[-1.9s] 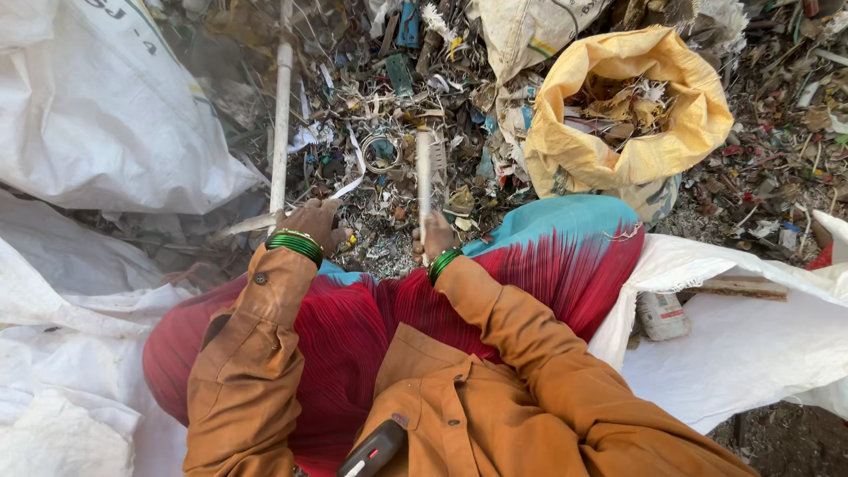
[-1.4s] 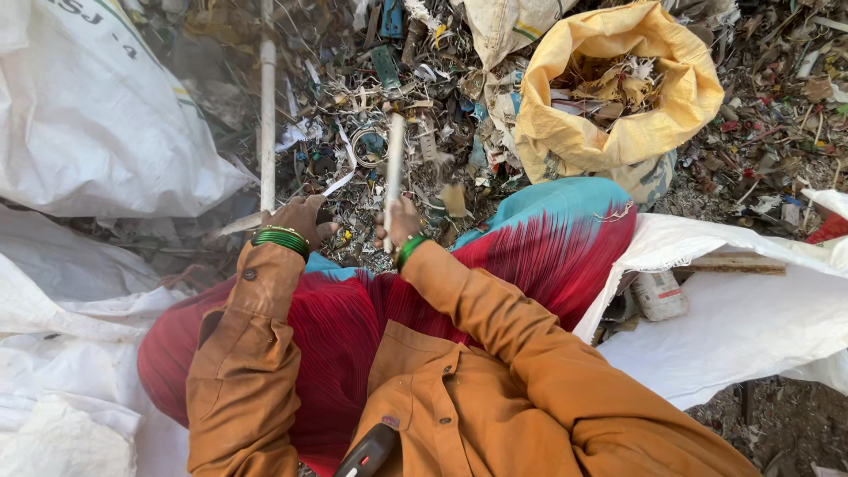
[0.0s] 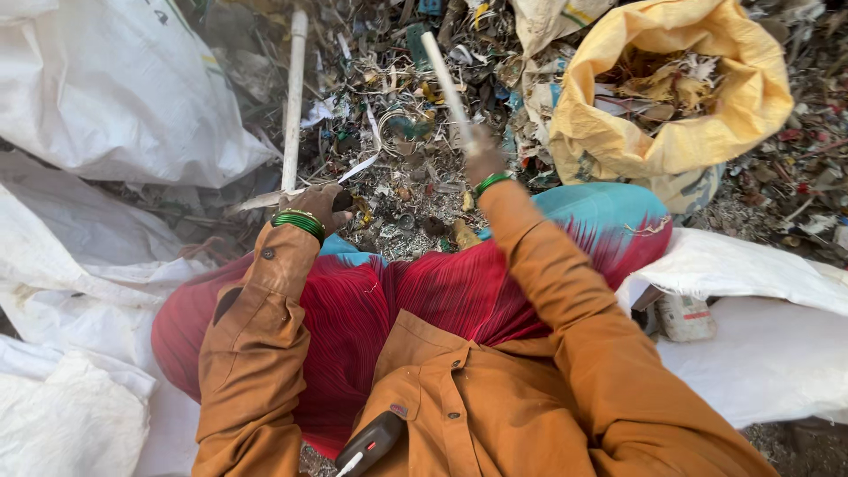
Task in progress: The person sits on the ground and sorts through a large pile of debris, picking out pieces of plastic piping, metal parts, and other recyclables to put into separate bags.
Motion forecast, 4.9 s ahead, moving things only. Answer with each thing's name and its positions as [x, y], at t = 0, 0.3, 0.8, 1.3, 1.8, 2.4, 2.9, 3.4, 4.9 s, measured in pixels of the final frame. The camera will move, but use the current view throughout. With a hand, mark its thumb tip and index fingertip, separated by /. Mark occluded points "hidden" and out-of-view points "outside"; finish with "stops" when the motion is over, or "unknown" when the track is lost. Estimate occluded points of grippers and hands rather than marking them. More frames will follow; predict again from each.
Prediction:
short white pipe tool: [450, 98] [459, 115] stops
handful of small tan scraps: hidden hidden hidden [432, 202] hidden hidden [445, 191] hidden [451, 192]
left hand: [350, 216]/[338, 187] [349, 215]/[339, 198] [391, 226]/[391, 211] [379, 234]/[381, 220] [394, 226]/[385, 217] [378, 229]/[375, 225] [397, 233]/[397, 225] [375, 218]/[368, 222] [433, 235]/[433, 232]
right hand: [472, 152]/[473, 124] [453, 198]/[449, 193] [430, 183]/[437, 182] [430, 180]/[424, 174] [447, 207]/[450, 203] [438, 201]/[443, 195] [444, 179]/[441, 180] [443, 191]/[448, 187] [447, 168]/[449, 171]

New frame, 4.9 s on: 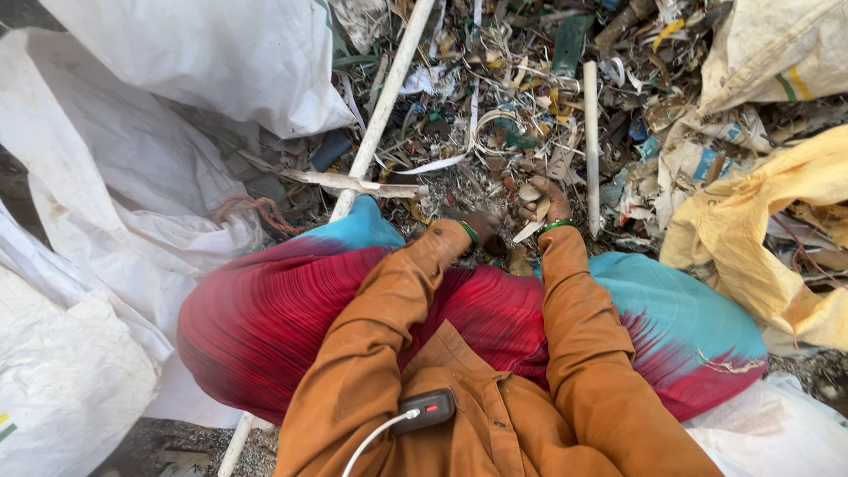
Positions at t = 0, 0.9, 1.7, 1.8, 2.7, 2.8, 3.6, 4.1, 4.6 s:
handful of small tan scraps: [533, 209] [495, 197] [501, 196] [496, 191] [516, 199] [518, 200] [646, 239] hidden hidden
left hand: [489, 238]/[489, 233] [481, 234]/[480, 226] [441, 221]/[441, 213] [440, 216]/[443, 208] [466, 198]/[465, 193] [487, 189]/[487, 186] [648, 277]/[685, 252] [658, 394]/[758, 372] [490, 188]/[486, 148]
right hand: [540, 183]/[539, 185] [487, 209]/[497, 176] [502, 227]/[502, 203] [489, 220]/[494, 197] [510, 215]/[520, 203] [508, 204]/[513, 198] [654, 243]/[627, 234] outside [771, 334]/[796, 317]

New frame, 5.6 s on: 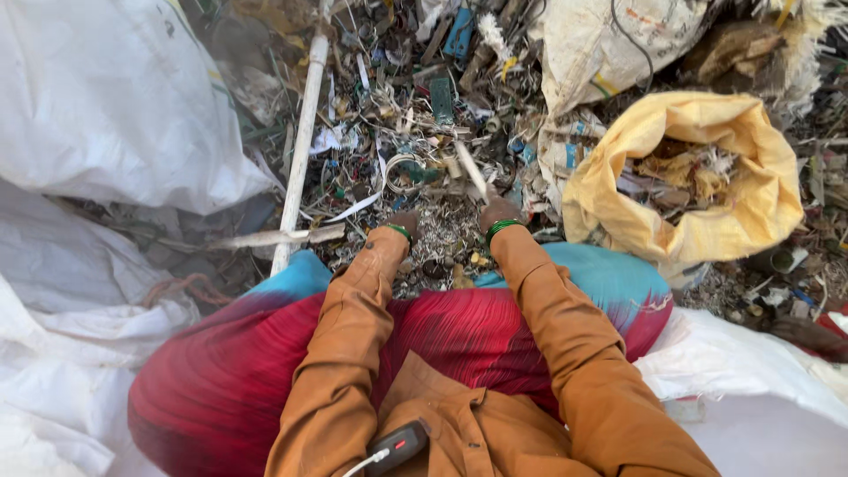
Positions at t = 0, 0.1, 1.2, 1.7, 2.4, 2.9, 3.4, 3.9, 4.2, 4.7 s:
short white pipe tool: [474, 174] [474, 187] [445, 146] [437, 207] [412, 199] [385, 210] [476, 172] stops
tangled bunch of scraps: hidden hidden hidden hidden hidden hidden [382, 175] [384, 184] [434, 177] [435, 151]
left hand: [419, 236]/[413, 223] [417, 237]/[412, 225] [404, 219]/[390, 190] [388, 206]/[375, 185] [370, 202]/[343, 183] [388, 217]/[334, 208] [371, 231]/[342, 217] [390, 211]/[365, 187] [421, 202]/[405, 174] [429, 190]/[421, 159]
right hand: [489, 211]/[495, 189] [496, 214]/[497, 196] [460, 178]/[466, 170] [464, 232]/[464, 211] [435, 233]/[441, 207] [419, 230]/[414, 209] [393, 167]/[407, 133] [392, 178]/[392, 163] [456, 153]/[450, 140] [445, 186]/[449, 154]

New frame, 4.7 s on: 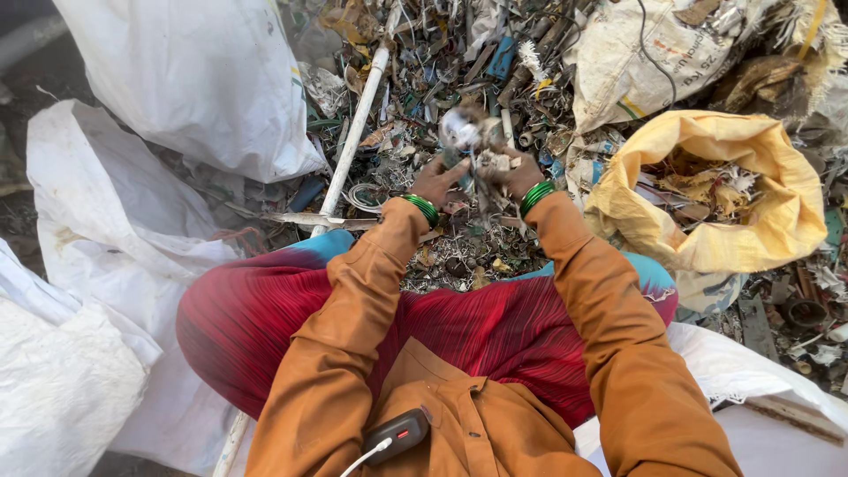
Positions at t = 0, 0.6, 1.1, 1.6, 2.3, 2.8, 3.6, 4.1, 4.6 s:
long white plastic strip: hidden [472, 181] [481, 190] [484, 198] stops
dark green flat plastic piece: hidden [359, 142] [394, 165] [373, 159] [389, 164] [445, 178] [478, 197] [482, 205] [485, 217]
flat tan stick: hidden hidden [423, 154] [407, 144] [416, 131] [518, 162] [497, 203] [509, 204] [496, 204]
tangled bunch of scraps: [477, 146] [544, 103] [542, 109] [772, 119] [702, 181] stops
left hand: [467, 176]/[463, 150] [349, 131]/[348, 130] [399, 165]/[402, 156] [391, 151]/[390, 148] [392, 143]/[399, 145] [466, 176]/[474, 173] [499, 204]/[503, 198] [502, 218]/[512, 209] [498, 234]/[515, 214]
right hand: [482, 176]/[489, 151] [534, 134]/[549, 113] [544, 134]/[530, 130] [807, 122]/[799, 101] [629, 154]/[643, 132] [504, 167]/[504, 158] [535, 198]/[544, 144] [526, 209]/[542, 146] [523, 199]/[532, 151]

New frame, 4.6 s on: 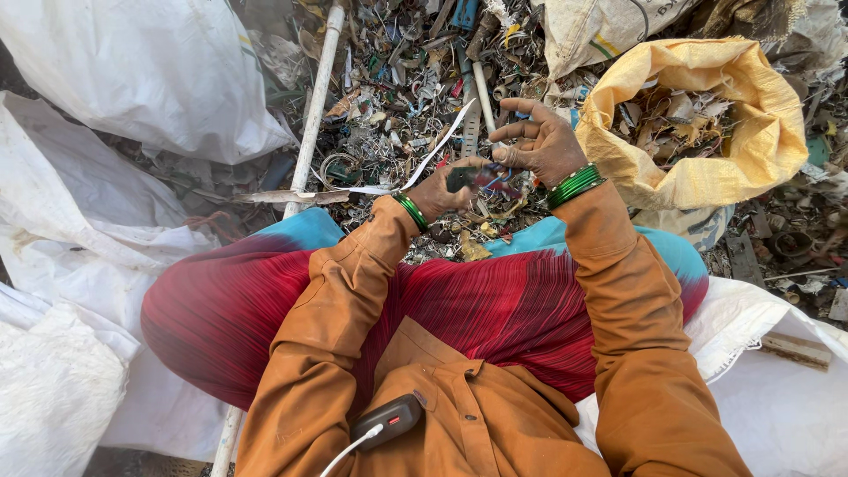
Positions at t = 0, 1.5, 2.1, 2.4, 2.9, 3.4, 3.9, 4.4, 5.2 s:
dark green flat plastic piece: [462, 179] [387, 137] [213, 131] [213, 121] [333, 124] [342, 126] [440, 136] hidden hidden
flat tan stick: [470, 163] [381, 98] [127, 121] [114, 89] [308, 71] [320, 77] [444, 74] hidden hidden
left hand: [474, 194]/[492, 172] [401, 116]/[410, 114] [151, 113]/[159, 100] [176, 101]/[135, 91] [346, 115]/[349, 106] [354, 116]/[360, 116] [415, 109]/[444, 96] [392, 98]/[392, 93] [366, 197]/[360, 176]
right hand: [497, 154]/[503, 102] [434, 198]/[434, 177] [471, 159]/[463, 155] [479, 221]/[477, 215] [430, 159]/[413, 152] [442, 136]/[418, 98] [435, 127]/[435, 84] outside [449, 185]/[444, 153]

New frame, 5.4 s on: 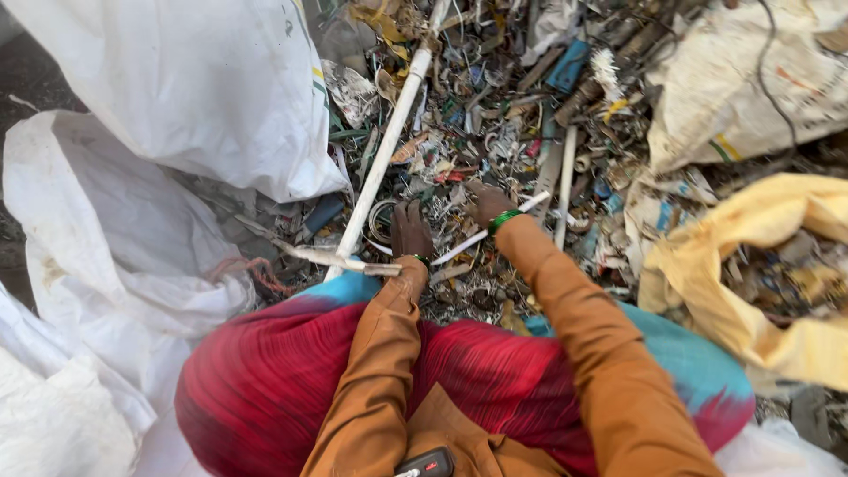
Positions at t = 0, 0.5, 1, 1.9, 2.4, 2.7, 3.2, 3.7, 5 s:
crumpled whitish wad: hidden hidden hidden hidden [465, 180] [503, 172] [535, 176] [549, 225] [557, 269]
left hand: [422, 223]/[416, 200] [456, 224]/[454, 203] [476, 245]/[481, 235] [477, 246]/[484, 226] [462, 201]/[450, 184] [500, 197]/[486, 175] [531, 200]/[521, 169] [535, 217]/[547, 189] [547, 301]/[565, 268]
right hand: [466, 209]/[470, 182] [513, 207]/[505, 201] [468, 164]/[470, 149] [467, 155]/[472, 150] [592, 191]/[592, 182] [800, 264]/[811, 259] outside [564, 287]/[587, 196] [559, 297]/[568, 241]

